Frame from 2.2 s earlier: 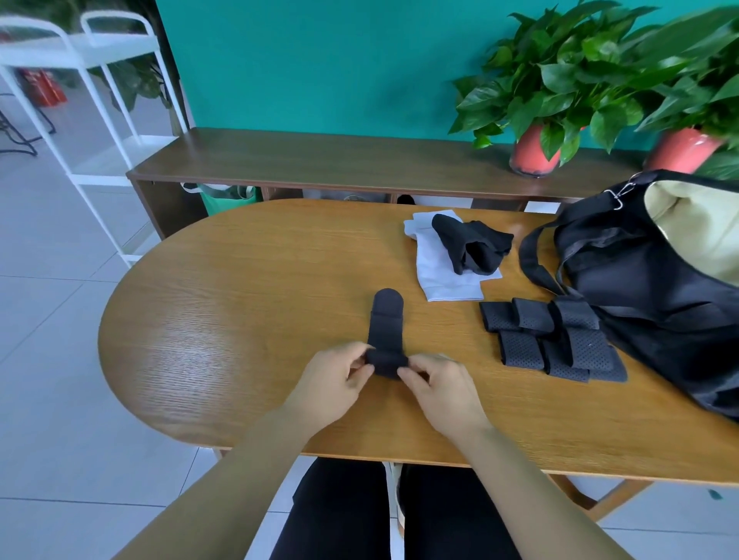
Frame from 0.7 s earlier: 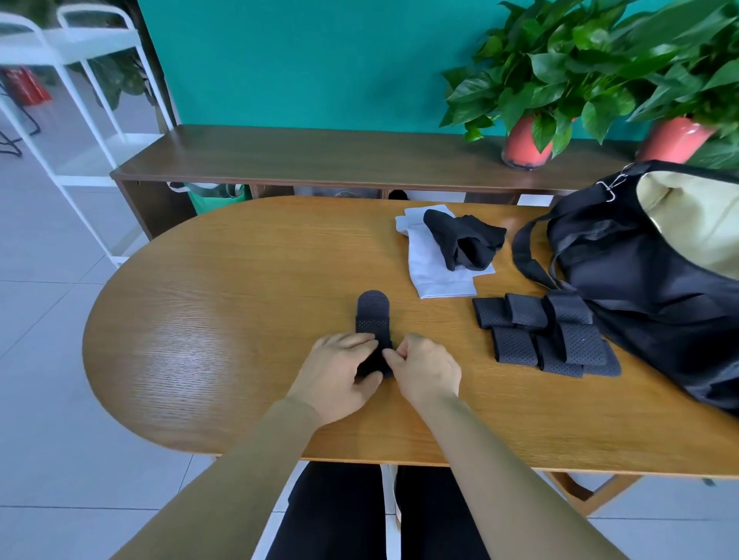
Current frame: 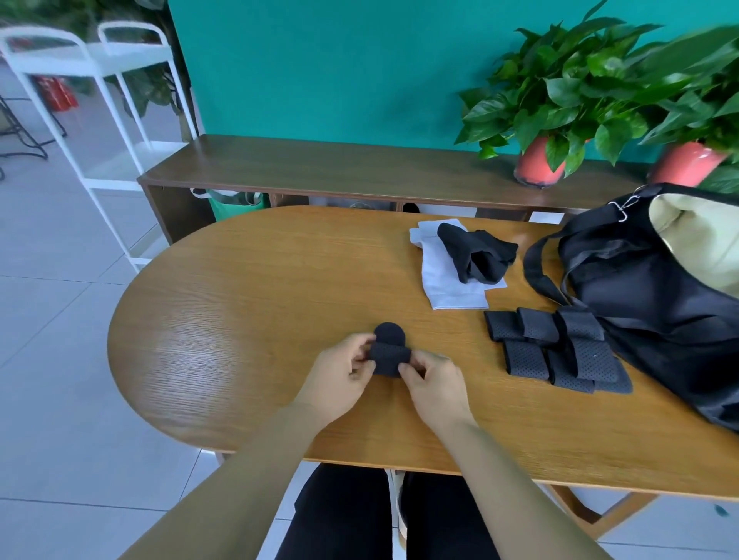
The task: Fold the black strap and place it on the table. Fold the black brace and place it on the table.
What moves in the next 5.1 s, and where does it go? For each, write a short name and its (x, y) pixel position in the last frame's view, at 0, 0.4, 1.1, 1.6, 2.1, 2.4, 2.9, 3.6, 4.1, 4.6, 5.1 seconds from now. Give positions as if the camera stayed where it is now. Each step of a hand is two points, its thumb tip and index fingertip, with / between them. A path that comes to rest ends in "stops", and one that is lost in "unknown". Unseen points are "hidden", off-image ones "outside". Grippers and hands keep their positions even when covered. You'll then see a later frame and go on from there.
black strap: (389, 352) (389, 352) (392, 358) (387, 358) (403, 360) (452, 357) (520, 350) (513, 356) (516, 351) hidden hidden
left hand: (372, 362)/(378, 338) (371, 347)/(370, 364) (373, 351)/(383, 329) (375, 352)/(384, 339) (395, 362)/(395, 356) (445, 354)/(438, 341) (519, 347)/(505, 333) (516, 341)/(522, 346) (474, 334)/(488, 335) (407, 303)/(415, 302) (434, 257)/(437, 253)
right hand: (403, 364)/(402, 377) (400, 353)/(404, 365) (403, 352)/(404, 335) (401, 358)/(397, 350) (427, 365)/(424, 348) (480, 366)/(481, 343) (569, 348)/(561, 328) (534, 351)/(534, 340) (552, 342)/(543, 343) (503, 320)/(506, 328) (493, 257)/(496, 240)

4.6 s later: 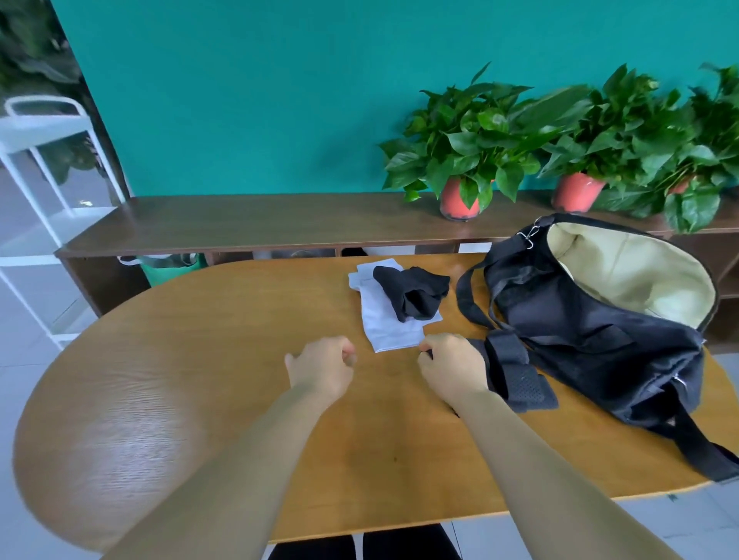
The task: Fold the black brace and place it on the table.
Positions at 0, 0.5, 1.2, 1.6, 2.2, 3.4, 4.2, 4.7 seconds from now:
black fabric brace: (404, 291) (404, 291) (391, 277) (319, 306) (280, 416) (302, 412) (303, 420) (312, 426)
left hand: (345, 353)/(354, 351) (369, 301)/(373, 297) (350, 278)/(352, 272) (276, 279)/(280, 283) (271, 389)/(270, 357) (303, 449)/(313, 397) (283, 468)/(301, 430) (307, 518)/(318, 454)
right hand: (435, 357)/(437, 366) (424, 295)/(425, 278) (409, 250)/(396, 238) (349, 283)/(328, 265) (332, 367)/(316, 347) (312, 377)/(305, 351) (332, 469)/(316, 432) (329, 506)/(322, 461)

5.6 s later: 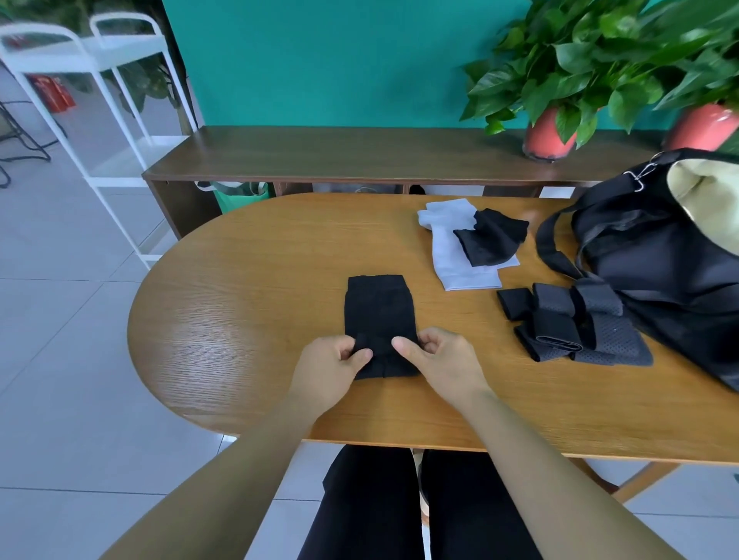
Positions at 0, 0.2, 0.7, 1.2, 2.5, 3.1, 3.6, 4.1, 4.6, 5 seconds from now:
black fabric brace: (381, 327) (380, 328) (386, 331) (385, 329) (390, 340) (390, 347) (393, 354) (388, 350) (391, 348) (395, 354)
left hand: (369, 349)/(345, 371) (368, 352)/(364, 344) (365, 349)/(356, 333) (387, 379)/(391, 340) (369, 303)/(366, 269) (364, 308)/(371, 299) (338, 337)/(368, 327) (378, 338)/(387, 303) (390, 375)/(394, 325) (368, 380)/(395, 342)
right hand: (396, 335)/(410, 336) (406, 335)/(413, 342) (411, 341)/(424, 337) (419, 343)/(419, 328) (401, 304)/(405, 269) (417, 309)/(411, 305) (423, 311)/(408, 313) (394, 334)/(388, 304) (398, 352)/(395, 316) (400, 397)/(396, 339)

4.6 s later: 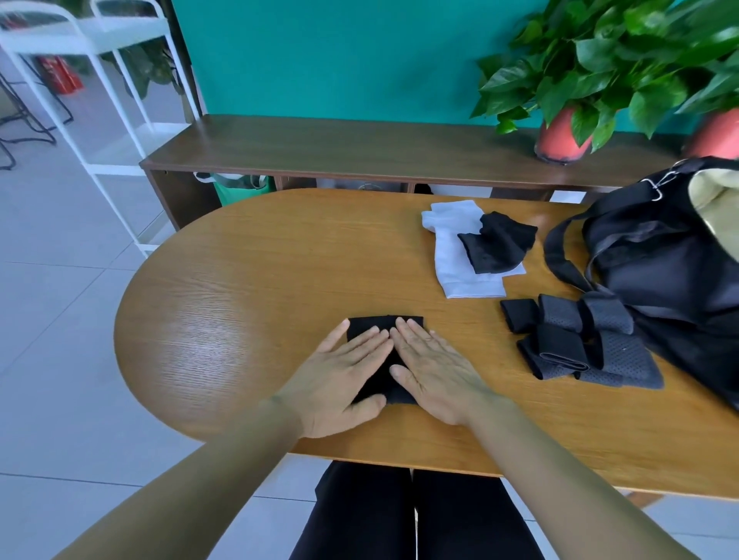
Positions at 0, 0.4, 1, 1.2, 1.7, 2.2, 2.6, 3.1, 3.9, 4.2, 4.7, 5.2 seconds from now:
black fabric brace: (386, 359) (389, 365) (387, 349) (389, 344) (391, 338) (394, 339) (385, 340) (422, 332) (483, 328) (473, 327) stops
black fabric brace: (498, 244) (498, 244) (498, 244) (498, 244) (498, 244) (498, 244) (498, 244) (498, 244) (498, 244) (498, 244) (497, 242) (500, 228)
left hand: (384, 389)/(390, 335) (360, 393)/(390, 353) (367, 366)/(369, 353) (366, 338)/(349, 353) (363, 315)/(353, 333) (368, 323)/(373, 303) (375, 362)/(376, 315) (403, 358)/(425, 328) (442, 321)/(475, 305) (423, 306)/(458, 287) (445, 264)/(457, 254) (437, 248)/(451, 233)
right hand: (393, 364)/(392, 324) (393, 414)/(391, 350) (413, 362)/(403, 356) (415, 334)/(413, 342) (417, 315)/(421, 327) (421, 317)/(432, 304) (387, 364)/(391, 316) (426, 374)/(445, 353) (499, 352)/(497, 363) (495, 321)/(491, 333) (520, 245)/(528, 255) (520, 192)/(531, 184)

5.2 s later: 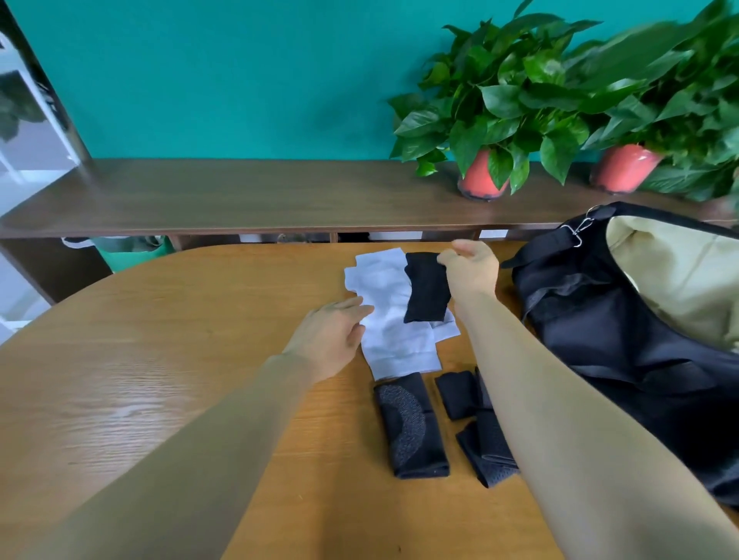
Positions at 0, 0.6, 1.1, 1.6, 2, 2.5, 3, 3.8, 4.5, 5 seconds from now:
black fabric brace: (428, 286) (293, 313) (273, 386) (277, 433) (268, 444) (267, 435) (263, 436) (259, 441) (246, 448) (252, 446)
left hand: (357, 324)/(372, 302) (255, 304)/(224, 270) (233, 398)/(232, 351) (223, 458)/(226, 421) outside/(258, 489) (223, 498)/(236, 493) (223, 472)/(226, 482) (219, 470)/(206, 459) (248, 545)/(263, 473) (211, 440)/(230, 409)
right hand: (442, 253)/(453, 241) (304, 269)/(310, 252) (304, 376)/(300, 366) (322, 433)/(309, 428) outside/(277, 499) (300, 484)/(296, 463) (306, 455)/(310, 454) (292, 453)/(309, 438) (271, 551)/(271, 474) (292, 426)/(287, 399)

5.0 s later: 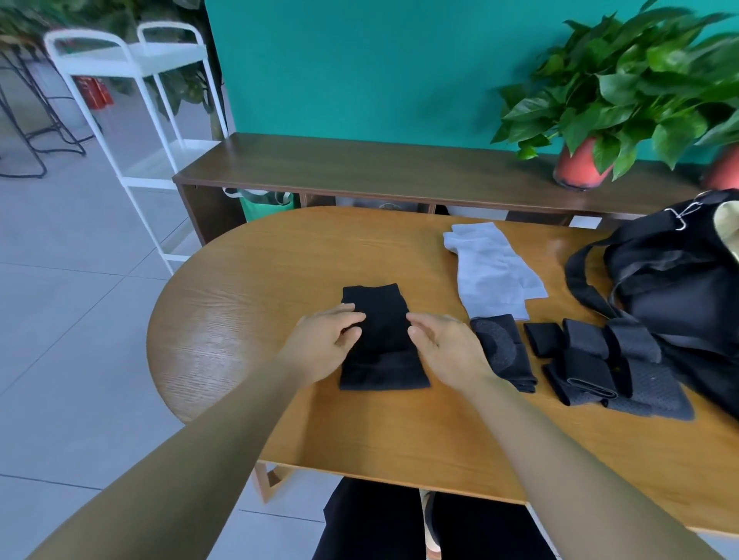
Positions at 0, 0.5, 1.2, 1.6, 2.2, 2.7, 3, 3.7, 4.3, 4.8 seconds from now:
black fabric brace: (380, 338) (381, 343) (384, 347) (384, 354) (386, 356) (384, 356) (382, 355) (381, 352) (383, 345) (382, 340)
left hand: (355, 326)/(364, 311) (353, 308)/(345, 268) (352, 315)/(355, 314) (337, 314)/(354, 319) (345, 340)/(382, 323) (348, 337)/(376, 324) (380, 384)/(387, 363) (363, 381)/(379, 355) (366, 370)/(367, 364) (362, 351)/(364, 339)
right hand: (414, 325)/(407, 310) (393, 312)/(404, 277) (407, 314)/(396, 308) (418, 314)/(399, 319) (424, 317)/(393, 304) (424, 338)/(389, 322) (423, 367)/(393, 349) (410, 373)/(392, 363) (410, 376)/(400, 362) (404, 349)/(397, 345)

